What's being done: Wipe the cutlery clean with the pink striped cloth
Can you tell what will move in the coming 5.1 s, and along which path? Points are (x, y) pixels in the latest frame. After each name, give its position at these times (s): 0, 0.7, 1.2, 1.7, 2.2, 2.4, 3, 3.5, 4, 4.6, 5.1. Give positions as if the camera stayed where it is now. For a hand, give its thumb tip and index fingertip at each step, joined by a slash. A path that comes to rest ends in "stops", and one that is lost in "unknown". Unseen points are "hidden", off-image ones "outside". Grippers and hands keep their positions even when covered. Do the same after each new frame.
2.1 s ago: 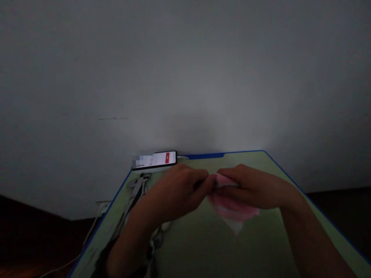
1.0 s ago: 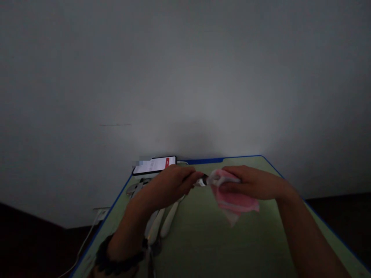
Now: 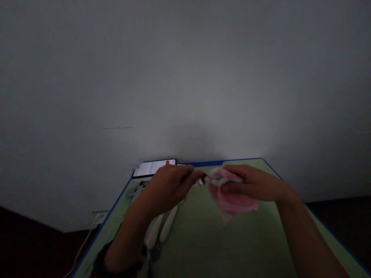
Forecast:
pink striped cloth: (231, 198) (223, 211) (224, 211) (224, 209) (226, 212) (230, 212) (226, 213) (233, 205) (232, 218) (232, 216) (240, 209)
white-handled fork: (209, 180) (209, 185) (207, 181) (208, 192) (208, 193) (208, 191) (208, 188) (212, 191) (213, 189) (211, 191) (208, 189)
left hand: (202, 175)/(197, 185) (209, 187)/(207, 186) (211, 185)/(207, 187) (206, 195)/(205, 196) (211, 197)/(206, 199) (211, 197)/(207, 199) (206, 195)/(204, 195) (199, 185)/(195, 200) (206, 186)/(195, 195) (212, 191)/(199, 201) (193, 182)/(192, 193)
right hand: (222, 191)/(216, 184) (216, 200)/(212, 195) (211, 200)/(211, 200) (216, 195)/(218, 199) (214, 198)/(215, 200) (214, 201)/(220, 205) (210, 213)/(213, 207) (221, 199)/(224, 197) (219, 208)/(221, 207) (211, 202)/(220, 209) (222, 203)/(226, 200)

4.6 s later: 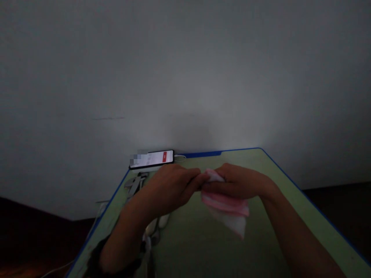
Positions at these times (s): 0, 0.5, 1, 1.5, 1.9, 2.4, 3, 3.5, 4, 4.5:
pink striped cloth: (226, 204) (234, 197) (217, 176) (219, 201) (225, 211) (226, 207) (225, 202) (223, 173) (226, 206) (224, 198)
white-handled fork: (206, 180) (203, 178) (205, 175) (202, 185) (201, 193) (204, 186) (204, 187) (202, 170) (201, 192) (202, 186)
left hand: (206, 180)/(194, 190) (188, 171)/(187, 183) (194, 175)/(189, 187) (199, 194)/(195, 190) (201, 202)/(193, 203) (204, 197)/(204, 205) (197, 192)/(191, 203) (183, 173)/(183, 191) (200, 198)/(196, 198) (203, 181)/(200, 189)
right hand: (205, 191)/(214, 197) (217, 191)/(221, 189) (213, 184)/(218, 180) (208, 197)/(211, 191) (209, 205)/(214, 201) (208, 202)/(207, 200) (214, 196)/(212, 196) (215, 175)/(220, 173) (209, 197)/(215, 195) (209, 190)/(211, 189)

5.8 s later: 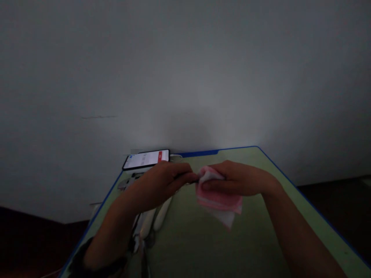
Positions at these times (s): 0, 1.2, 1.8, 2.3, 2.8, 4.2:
pink striped cloth: (219, 198) (227, 199) (223, 201) (223, 201) (224, 200) (224, 196)
white-handled fork: (198, 177) (205, 179) (199, 185) (200, 187) (201, 188) (201, 181)
left hand: (195, 176)/(189, 185) (207, 188)/(203, 186) (201, 192)/(199, 199) (199, 193)/(199, 198) (194, 191)/(194, 199) (196, 187)/(196, 186)
right hand: (208, 188)/(212, 189) (216, 186)/(216, 188) (212, 191)/(208, 192) (207, 190)/(215, 194) (211, 191)/(215, 193) (210, 193)/(212, 189)

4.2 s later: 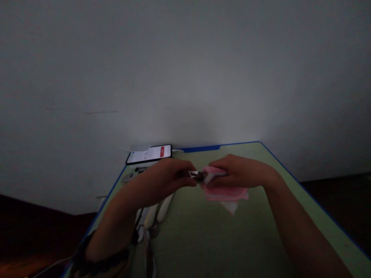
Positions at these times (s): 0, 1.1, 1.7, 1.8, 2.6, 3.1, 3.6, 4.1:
pink striped cloth: (224, 192) (229, 200) (234, 198) (233, 200) (219, 186) (219, 193) (232, 199) (239, 193)
white-handled fork: (202, 177) (203, 188) (207, 178) (208, 179) (203, 169) (198, 172) (205, 182) (204, 171)
left hand: (197, 183)/(196, 182) (209, 198)/(205, 190) (197, 175)/(192, 183) (201, 180)/(198, 184) (201, 176)/(196, 183) (198, 168)/(194, 178) (205, 176)/(201, 181) (191, 168)/(192, 174)
right hand: (210, 189)/(213, 185) (208, 191)/(214, 193) (217, 191)/(221, 192) (213, 192)/(222, 195) (209, 174)/(214, 180) (210, 182)/(210, 184) (208, 182)/(221, 185) (219, 177)/(226, 182)

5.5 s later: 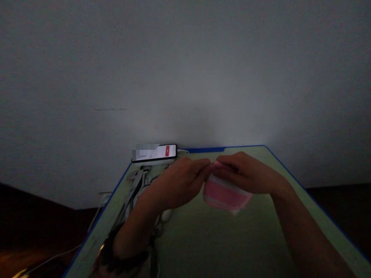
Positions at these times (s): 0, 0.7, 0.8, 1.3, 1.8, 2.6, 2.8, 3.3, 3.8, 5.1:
pink striped cloth: (225, 191) (239, 185) (235, 177) (232, 175) (229, 201) (238, 190) (228, 191) stops
white-handled fork: hidden (210, 164) (209, 161) (209, 167) (209, 169) (210, 173) (202, 174) (207, 171) (258, 154) hidden
left hand: (213, 170)/(206, 180) (186, 161)/(184, 176) (187, 157)/(192, 178) (200, 162)/(200, 180) (210, 167)/(200, 178) (215, 179)/(201, 184) (207, 178)/(190, 184) (206, 174)/(194, 181) (228, 175)/(225, 164) (232, 166)/(231, 166)
right hand: (214, 173)/(223, 179) (228, 171)/(225, 172) (227, 170)/(222, 165) (226, 174)/(214, 164) (212, 183)/(216, 188) (221, 175)/(229, 182) (215, 173)/(221, 182) (217, 177)/(218, 156) (264, 162)/(261, 154) (257, 160)/(254, 150)

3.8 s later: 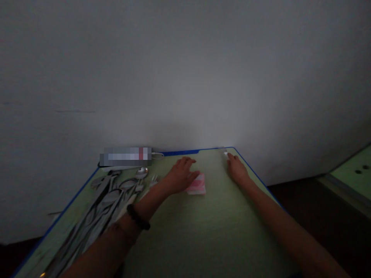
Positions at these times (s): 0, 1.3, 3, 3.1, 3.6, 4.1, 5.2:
pink striped cloth: (197, 185) (197, 185) (193, 155) (194, 154) (196, 158) (192, 155) (183, 160)
white-handled fork: (226, 155) hidden (237, 159) stops
white-handled fork: (151, 186) (151, 186) (173, 182) (174, 177) (177, 170) (163, 164) hidden
left hand: (198, 174)/(196, 164) (202, 166)/(202, 166) (174, 178)/(170, 182) (174, 175)/(170, 180) (182, 167)/(183, 171) (174, 167)/(177, 168) unknown
right hand: (230, 162)/(229, 155) (224, 160)/(223, 152) (196, 154)/(192, 155) (197, 153)/(192, 154) (202, 155)/(198, 158) (201, 153)/(196, 154) (192, 154)/(188, 152)

